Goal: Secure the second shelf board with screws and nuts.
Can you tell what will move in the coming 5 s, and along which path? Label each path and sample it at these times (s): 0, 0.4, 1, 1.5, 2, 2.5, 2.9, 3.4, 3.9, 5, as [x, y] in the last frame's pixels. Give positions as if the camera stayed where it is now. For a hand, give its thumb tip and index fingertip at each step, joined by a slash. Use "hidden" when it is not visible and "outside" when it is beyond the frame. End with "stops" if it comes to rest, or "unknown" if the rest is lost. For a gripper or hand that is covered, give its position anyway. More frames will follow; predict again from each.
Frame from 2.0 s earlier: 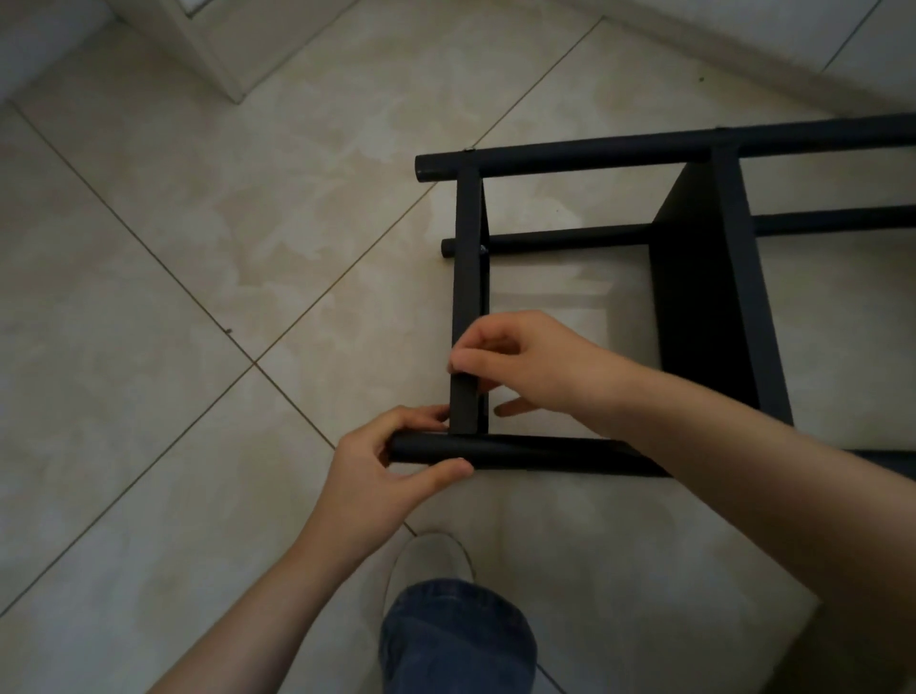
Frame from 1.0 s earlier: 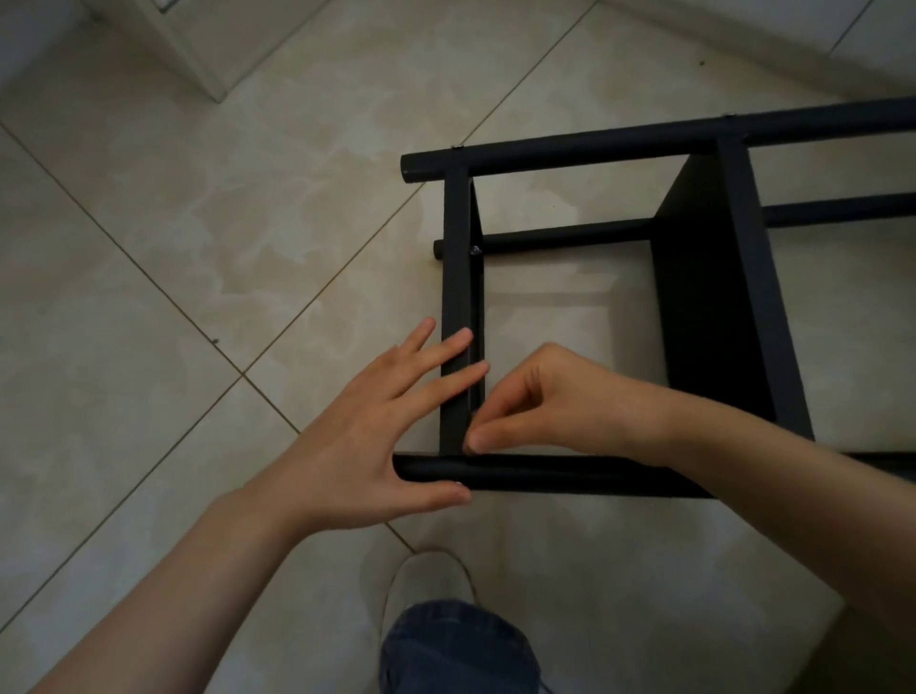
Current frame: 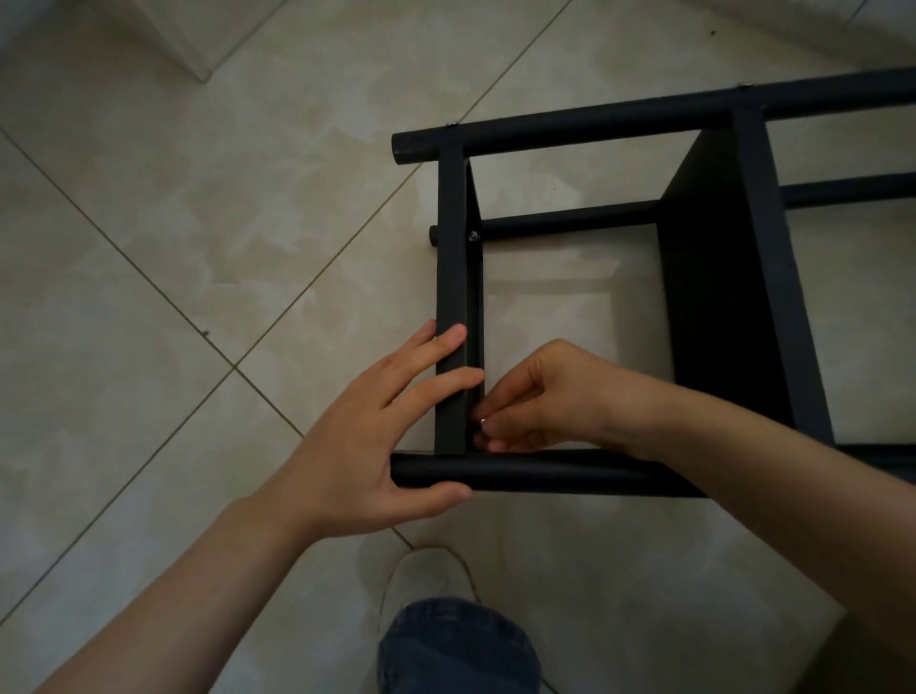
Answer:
right hand: [482, 428]/[471, 425] [457, 424]/[459, 438] [456, 434]/[455, 443] [462, 442]/[460, 452] [458, 442]/[460, 447] [459, 443]/[461, 448] [455, 446]/[463, 453] [456, 444]/[460, 452] stops

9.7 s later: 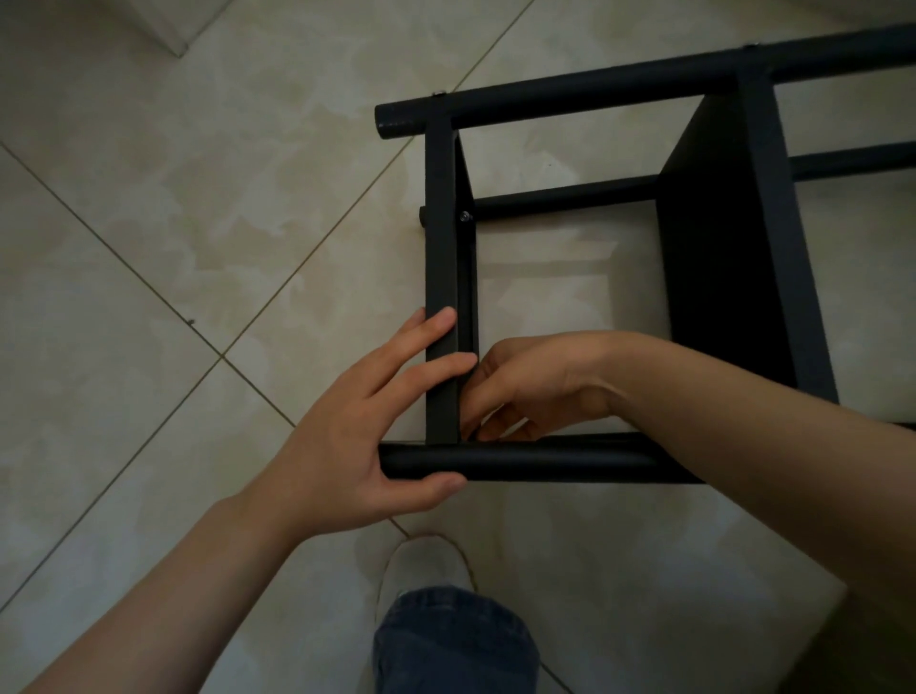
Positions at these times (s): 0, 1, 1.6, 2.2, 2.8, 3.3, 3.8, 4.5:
black three-tier shelf rack: [740, 250] [739, 252] [739, 252] [741, 254] [739, 250] [740, 244] [782, 250] [778, 245]
left hand: [469, 467]/[469, 355] [468, 469]/[468, 355] [468, 468]/[468, 356] [468, 469]/[468, 356] [467, 467]/[469, 357] [463, 482]/[402, 338] [463, 432]/[433, 355] [464, 440]/[439, 355]
right hand: [450, 435]/[452, 442] [455, 433]/[456, 443] [451, 433]/[450, 444] [452, 438]/[457, 449] [449, 441]/[451, 444] [463, 415]/[450, 437] [469, 448]/[458, 442] [437, 402]/[448, 417]

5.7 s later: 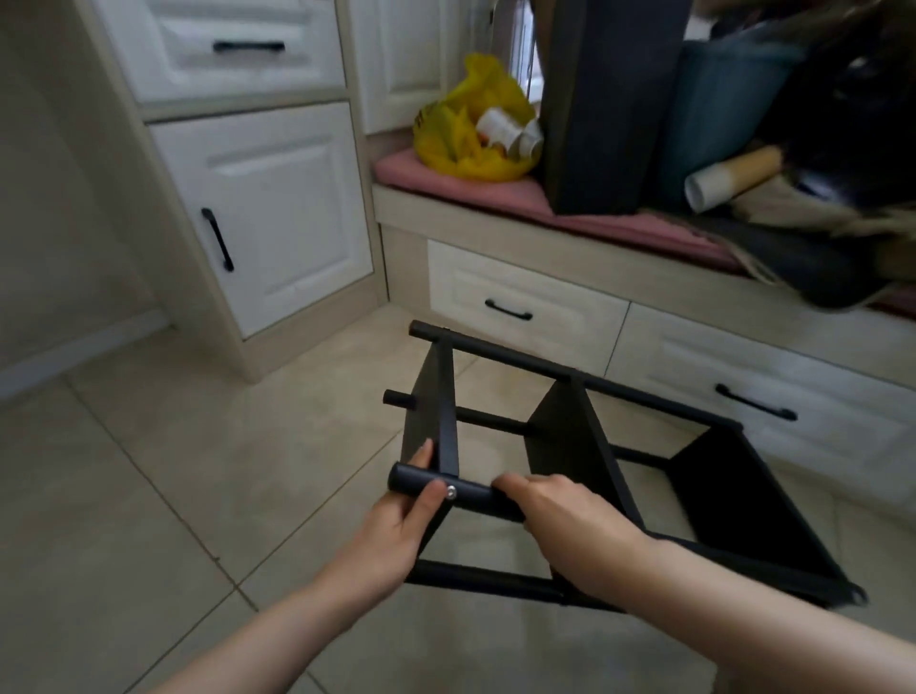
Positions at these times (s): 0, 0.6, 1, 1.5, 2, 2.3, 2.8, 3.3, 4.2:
black three-tier shelf rack: [580, 458] [639, 466] [666, 511] [717, 536] [699, 467] [716, 479] [718, 506] [681, 480] [840, 578]
left hand: [444, 472]/[432, 428] [634, 268]/[621, 277] [827, 236]/[755, 268] [805, 378]/[840, 252] [574, 225]/[595, 195] [627, 263]/[669, 301] [803, 353]/[804, 358] outside outside
right hand: [523, 524]/[484, 486] [647, 413]/[615, 358] [709, 414]/[710, 373] [765, 443]/[766, 389] [822, 459]/[830, 408] [823, 457]/[820, 399] [885, 413]/[888, 348] [873, 376]/[880, 358] outside

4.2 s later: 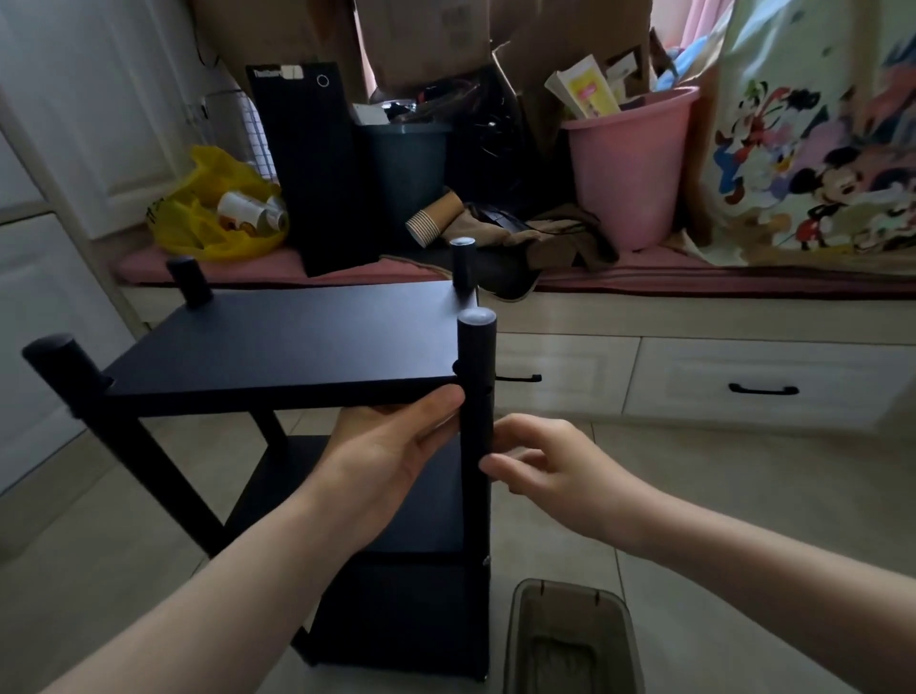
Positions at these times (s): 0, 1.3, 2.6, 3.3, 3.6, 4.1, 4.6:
black three-tier shelf rack: [386, 508] [403, 520] [425, 494] [371, 526] [365, 529] [357, 520] [362, 519]
long silver screw: hidden hidden hidden hidden [508, 590] [513, 403] [513, 402]
left hand: [457, 389]/[466, 356] [452, 403]/[471, 384] [451, 409]/[466, 392] [453, 401]/[466, 383] [454, 399]/[466, 380] [452, 396]/[467, 382] [450, 394]/[464, 375]
right hand: [479, 457]/[473, 454] [559, 691]/[557, 691] [560, 668]/[552, 641] [531, 600]/[527, 590] [510, 585]/[512, 567] [517, 428]/[538, 412] [512, 435]/[539, 417]

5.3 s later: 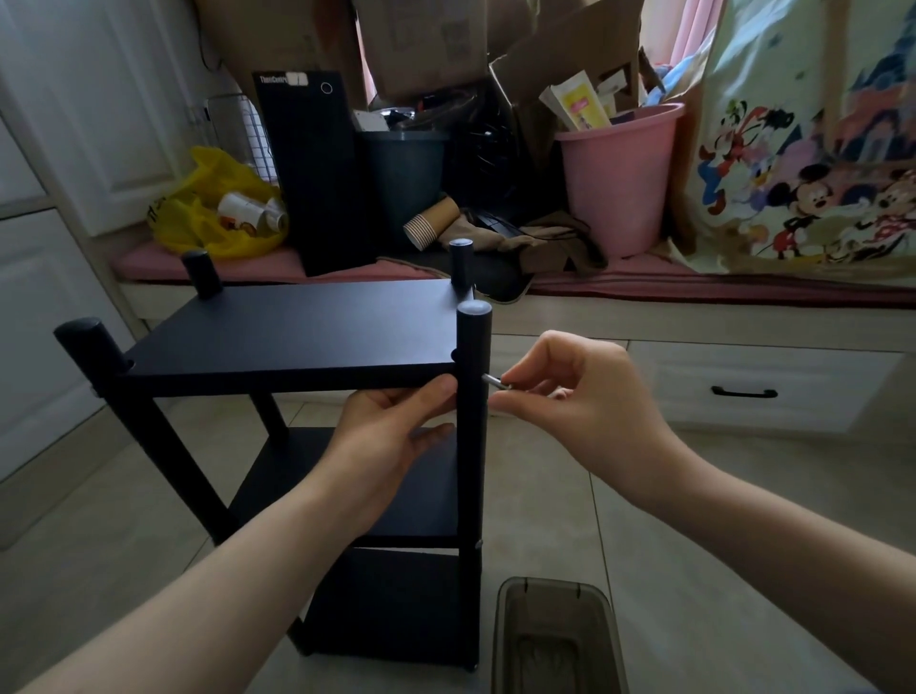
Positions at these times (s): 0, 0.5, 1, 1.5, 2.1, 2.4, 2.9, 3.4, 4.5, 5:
long silver screw: [497, 382] [495, 381] [489, 379] [487, 379] [487, 381] [485, 378] [482, 377] [480, 371] hidden hidden
left hand: [450, 377]/[464, 360] [450, 378]/[464, 363] [449, 380]/[465, 362] [447, 384]/[462, 366] [448, 384]/[463, 368] [448, 383]/[465, 369] [450, 380]/[460, 369] [487, 386]/[450, 336] [478, 374]/[451, 334] [484, 369]/[455, 332]
right hand: [481, 404]/[507, 390] [484, 397]/[509, 389] [472, 390]/[499, 383] [464, 385]/[492, 377] [487, 383]/[486, 380] [489, 376]/[488, 376] [483, 377]/[459, 334] [483, 378]/[461, 333] [463, 332]/[446, 356] [512, 396]/[500, 401]

